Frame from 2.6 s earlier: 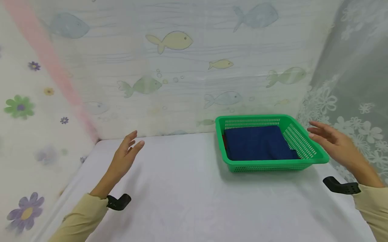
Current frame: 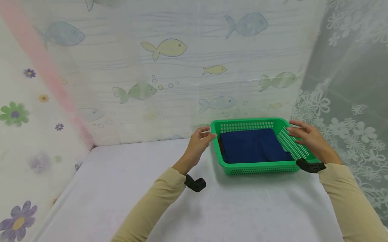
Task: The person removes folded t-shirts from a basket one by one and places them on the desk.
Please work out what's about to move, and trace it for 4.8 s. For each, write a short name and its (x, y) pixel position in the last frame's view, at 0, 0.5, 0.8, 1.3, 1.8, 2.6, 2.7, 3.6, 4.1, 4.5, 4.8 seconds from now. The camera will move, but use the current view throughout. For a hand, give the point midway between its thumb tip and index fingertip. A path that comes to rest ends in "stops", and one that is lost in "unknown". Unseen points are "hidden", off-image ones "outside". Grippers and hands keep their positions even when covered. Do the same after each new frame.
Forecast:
left hand: (212, 131) (221, 134) (226, 135) (235, 138) (234, 138) (231, 140) (232, 140) (235, 142) (238, 143) stops
right hand: (287, 126) (282, 129) (282, 129) (280, 131) (278, 134) (276, 138) (276, 138) (273, 141) (271, 141) stops

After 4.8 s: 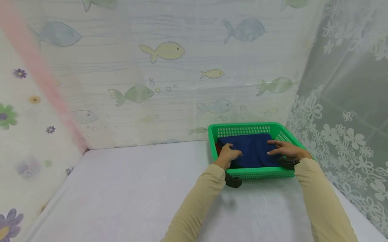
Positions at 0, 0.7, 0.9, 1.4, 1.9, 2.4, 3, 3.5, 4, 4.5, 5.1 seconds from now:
navy blue folded t-shirt: (251, 151) (253, 150) (253, 150) (256, 148) (256, 145) (256, 142) (255, 140) (253, 141) (248, 144) (241, 145) (227, 147)
left hand: (236, 149) (236, 147) (237, 146) (238, 141) (236, 137) (232, 133) (230, 131) (226, 130) (218, 131) (210, 133) (196, 135)
right hand: (266, 147) (269, 142) (270, 141) (274, 137) (275, 133) (276, 128) (277, 124) (277, 126) (273, 130) (268, 133) (255, 133)

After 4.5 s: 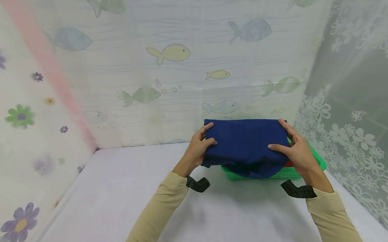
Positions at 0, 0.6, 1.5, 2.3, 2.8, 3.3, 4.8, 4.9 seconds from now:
navy blue folded t-shirt: (246, 145) (231, 146) (207, 150) (185, 153) (176, 155) (173, 159) (169, 165) (169, 165)
left hand: (214, 132) (201, 135) (177, 139) (157, 144) (151, 148) (148, 151) (142, 162) (142, 163)
right hand: (273, 133) (259, 133) (233, 136) (210, 139) (201, 143) (195, 147) (191, 158) (191, 159)

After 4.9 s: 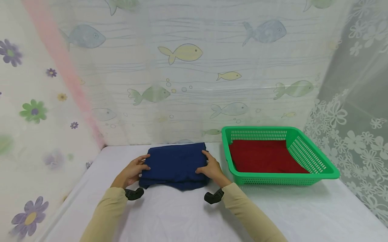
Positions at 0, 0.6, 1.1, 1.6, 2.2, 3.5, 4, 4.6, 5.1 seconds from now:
left hand: (149, 162) (148, 167) (147, 168) (150, 164) (164, 161) (209, 152) (222, 145) (237, 144) (243, 142)
right hand: (198, 160) (198, 163) (198, 159) (199, 158) (205, 157) (246, 147) (261, 139) (277, 135) (285, 131)

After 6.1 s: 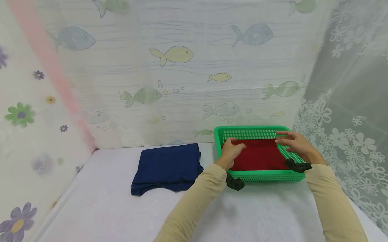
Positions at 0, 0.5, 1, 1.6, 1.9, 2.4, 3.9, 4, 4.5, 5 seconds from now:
red folded t-shirt: (255, 155) (255, 155) (255, 155) (255, 155) (255, 155) (255, 155) (257, 154) (257, 154) (258, 151) (261, 147)
left hand: (239, 142) (238, 145) (236, 147) (233, 151) (232, 151) (234, 152) (241, 153) (241, 153) (241, 150) (240, 143)
right hand: (274, 137) (275, 141) (275, 145) (274, 149) (275, 151) (275, 153) (272, 150) (272, 149) (273, 145) (274, 136)

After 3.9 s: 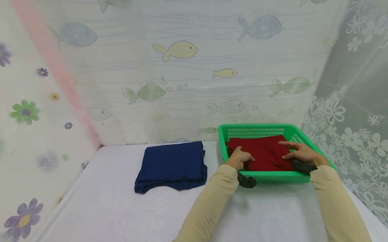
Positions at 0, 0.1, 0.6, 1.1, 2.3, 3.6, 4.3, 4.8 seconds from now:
red folded t-shirt: (263, 154) (263, 153) (264, 151) (267, 147) (266, 142) (253, 150) (239, 163) (223, 172)
left hand: (246, 152) (246, 152) (246, 149) (246, 142) (240, 133) (221, 138) (206, 152) (190, 164)
right hand: (279, 150) (279, 149) (280, 145) (281, 136) (287, 130) (281, 141) (266, 154) (249, 163)

